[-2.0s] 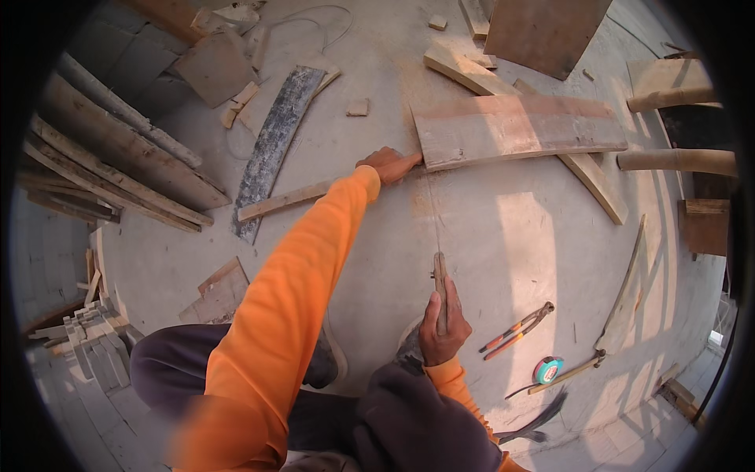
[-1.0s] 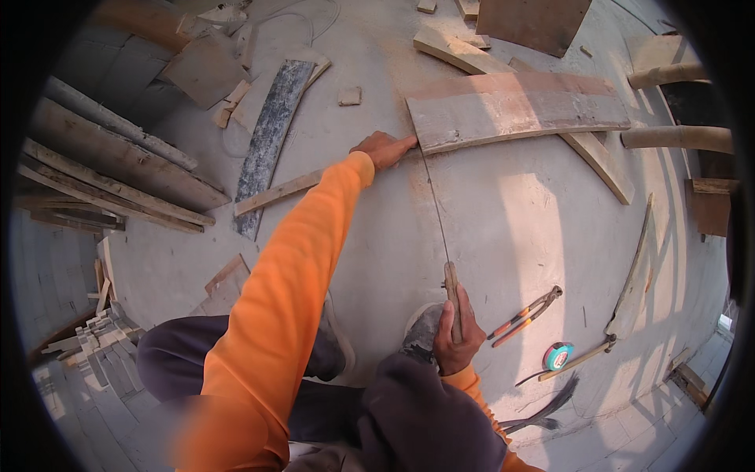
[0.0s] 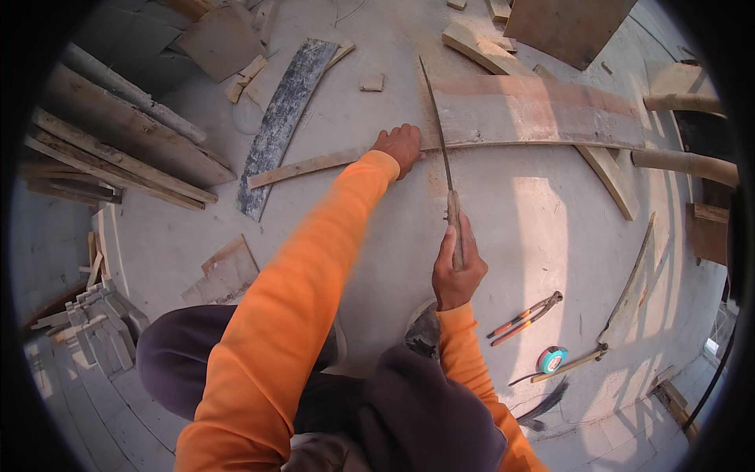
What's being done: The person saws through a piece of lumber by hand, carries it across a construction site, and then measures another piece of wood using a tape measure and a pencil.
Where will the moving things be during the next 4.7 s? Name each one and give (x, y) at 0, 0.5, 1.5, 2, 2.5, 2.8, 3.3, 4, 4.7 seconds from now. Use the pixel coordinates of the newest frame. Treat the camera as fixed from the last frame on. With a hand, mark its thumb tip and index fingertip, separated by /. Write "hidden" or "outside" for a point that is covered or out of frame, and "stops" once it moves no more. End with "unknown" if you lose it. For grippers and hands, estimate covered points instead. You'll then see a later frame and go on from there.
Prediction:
hand saw with wooden handle: (446, 163) (443, 164) (450, 231) (453, 228) (443, 206) (450, 221) (450, 236) (442, 162) (446, 222)
rectangular plywood board with batten: (539, 113) (532, 113) (528, 115) (532, 112) (521, 112) stops
left hand: (421, 154)/(409, 143) (413, 153)/(405, 143) (399, 149)/(403, 143) (405, 148)/(407, 141) (397, 149)/(398, 143) (406, 150)/(403, 141) stops
right hand: (451, 233)/(464, 215) (455, 229)/(465, 211) (451, 299)/(464, 283) (454, 313)/(467, 296) (449, 285)/(458, 268) (455, 300)/(464, 283) (454, 322)/(464, 304) (451, 229)/(462, 212) (449, 296)/(461, 279)

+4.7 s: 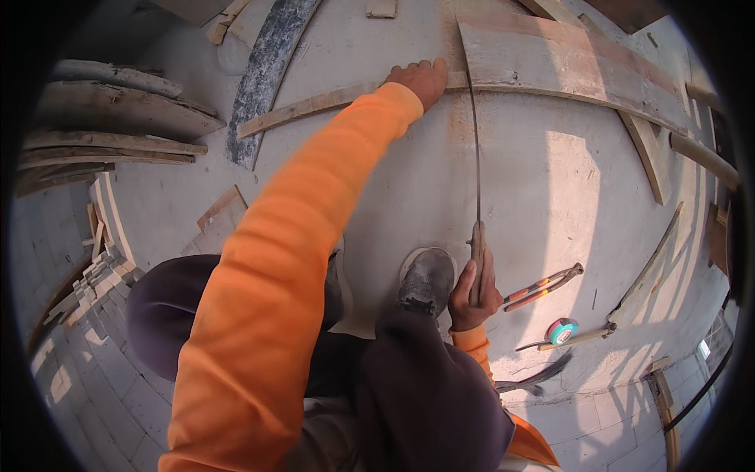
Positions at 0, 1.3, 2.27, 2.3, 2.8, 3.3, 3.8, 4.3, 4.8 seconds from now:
hand saw with wooden handle: (478, 177) (480, 194) (481, 134) (483, 105) (480, 81) (481, 92) (477, 84) (488, 85) (494, 96)
rectangular plywood board with batten: (574, 65) (575, 69) (582, 69) (587, 72) (586, 71) (584, 74) (582, 73) (589, 65) (596, 79)
right hand: (473, 262)/(489, 245) (473, 285)/(487, 268) (482, 216)/(497, 198) (485, 186)/(499, 170) (485, 162)/(498, 145) (483, 160)/(498, 142) (482, 154)/(495, 138) (497, 151)/(507, 135) (496, 177)/(510, 158)

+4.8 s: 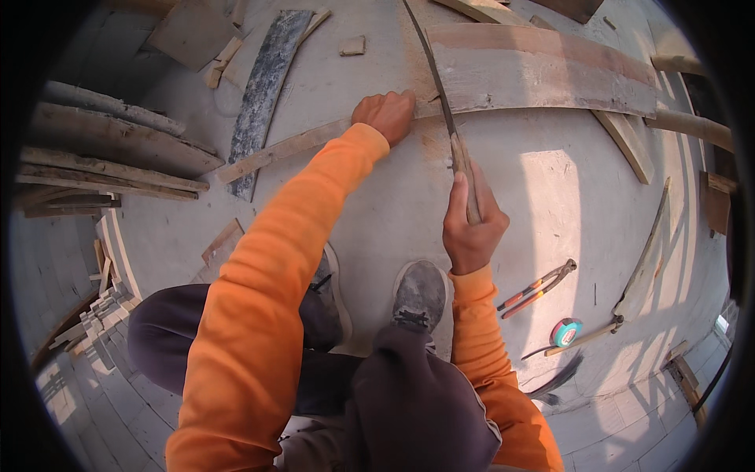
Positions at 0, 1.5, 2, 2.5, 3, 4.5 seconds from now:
hand saw with wooden handle: (446, 109) (448, 142) (449, 179) (452, 202) (457, 219) (429, 108)
rectangular plywood board with batten: (545, 71) (538, 54) (532, 53) (531, 50) (524, 47) (522, 50)
narrow wooden strip: (324, 133) (302, 123) (298, 121) (296, 122) (293, 125) (300, 145)
left hand: (406, 118)/(395, 107) (386, 99)/(381, 92) (381, 102)/(373, 91) (383, 105)/(372, 92) (380, 104)/(371, 93) (390, 114)/(376, 103)
right hand: (460, 182)/(471, 162) (469, 234)/(479, 214) (467, 278)/(477, 255) (466, 296)/(473, 272) (468, 302)/(477, 279) (456, 185)/(461, 171)

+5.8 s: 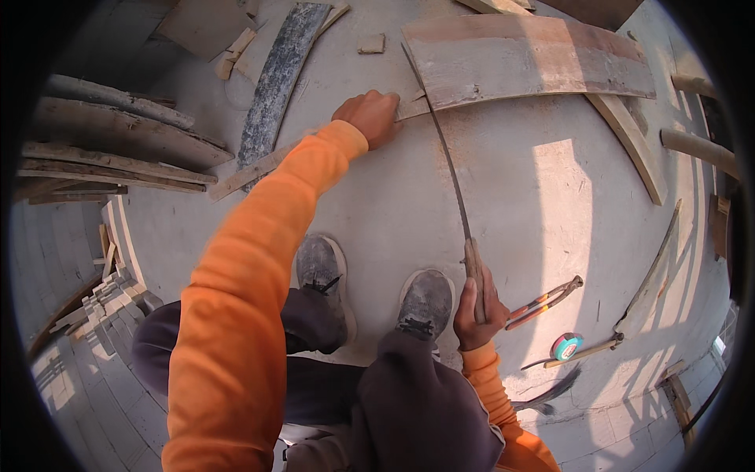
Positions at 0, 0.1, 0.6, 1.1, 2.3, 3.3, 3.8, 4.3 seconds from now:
hand saw with wooden handle: (454, 177) (447, 103) (438, 95) (449, 127) (578, 186) (639, 318) stops
rectangular plywood board with batten: (531, 58) (545, 63) (539, 62) (536, 60) (546, 74) (572, 64) (556, 67) (597, 25)
narrow wooden strip: (295, 150) (304, 154) (281, 162) (255, 162) (233, 88) (446, 160) stops
left hand: (393, 127)/(386, 110) (408, 125)/(399, 108) (401, 131)/(388, 116) (391, 125)/(378, 111) (355, 144)/(346, 130) (463, 95)/(451, 60) (438, 74)/(425, 67) (474, 17)/(464, 27)
right hand: (473, 280)/(481, 259) (465, 182)/(477, 163) (460, 188)/(470, 168) (467, 222)/(479, 200) (539, 312)/(544, 289) (510, 311)/(540, 304) (510, 321)/(527, 313) (589, 312)/(606, 302)

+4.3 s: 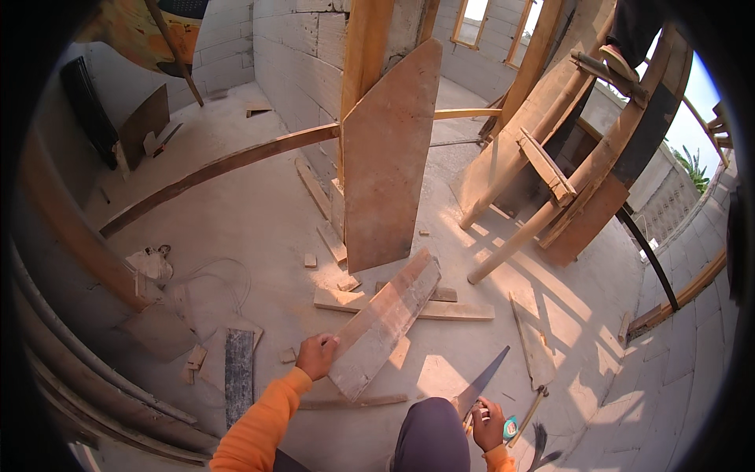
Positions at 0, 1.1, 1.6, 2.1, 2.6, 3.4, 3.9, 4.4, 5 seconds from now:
rectangular plywood board with batten: (385, 321) (184, 442) hidden hidden (124, 457) (128, 451) (120, 436) (128, 454) (128, 454)
left hand: (336, 341)/(332, 343) outside/(131, 471) unknown
right hand: (473, 411)/(479, 399) (230, 420)/(218, 412) (263, 450)/(256, 451) (415, 343)/(413, 341) (433, 344)/(432, 342) (407, 342)/(407, 344) (396, 343)/(402, 328) (437, 363)/(439, 329) unknown

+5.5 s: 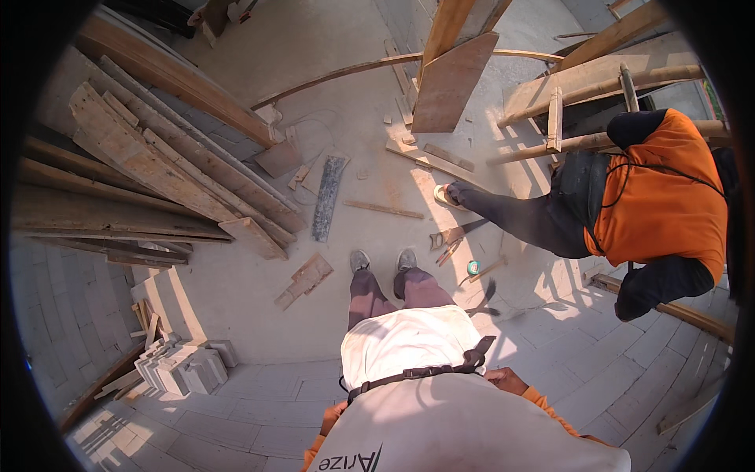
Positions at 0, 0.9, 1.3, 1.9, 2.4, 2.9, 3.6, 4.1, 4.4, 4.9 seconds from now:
large plywood sheet with angled end: (452, 85) (452, 85) (452, 85) (452, 85) (452, 85) (452, 85) (452, 85) (452, 85) (452, 90) (467, 101)
left hand: (360, 406)/(358, 397) (315, 358)/(314, 350) (317, 333)/(314, 324) (372, 309)/(374, 299) (355, 264)/(355, 257) (330, 259)/(332, 253) (340, 208)/(330, 207) (395, 251)/(381, 255) (408, 318)/(402, 321) (369, 230)/(365, 238)
right hand: (481, 388)/(477, 387) (469, 380)/(469, 381) (474, 367)/(473, 369) (460, 338)/(466, 339) (430, 319)/(442, 332) (418, 311)/(428, 318) (486, 231)/(487, 227) (497, 55)/(510, 47) (488, 55)/(493, 42) (507, 70)/(509, 68)

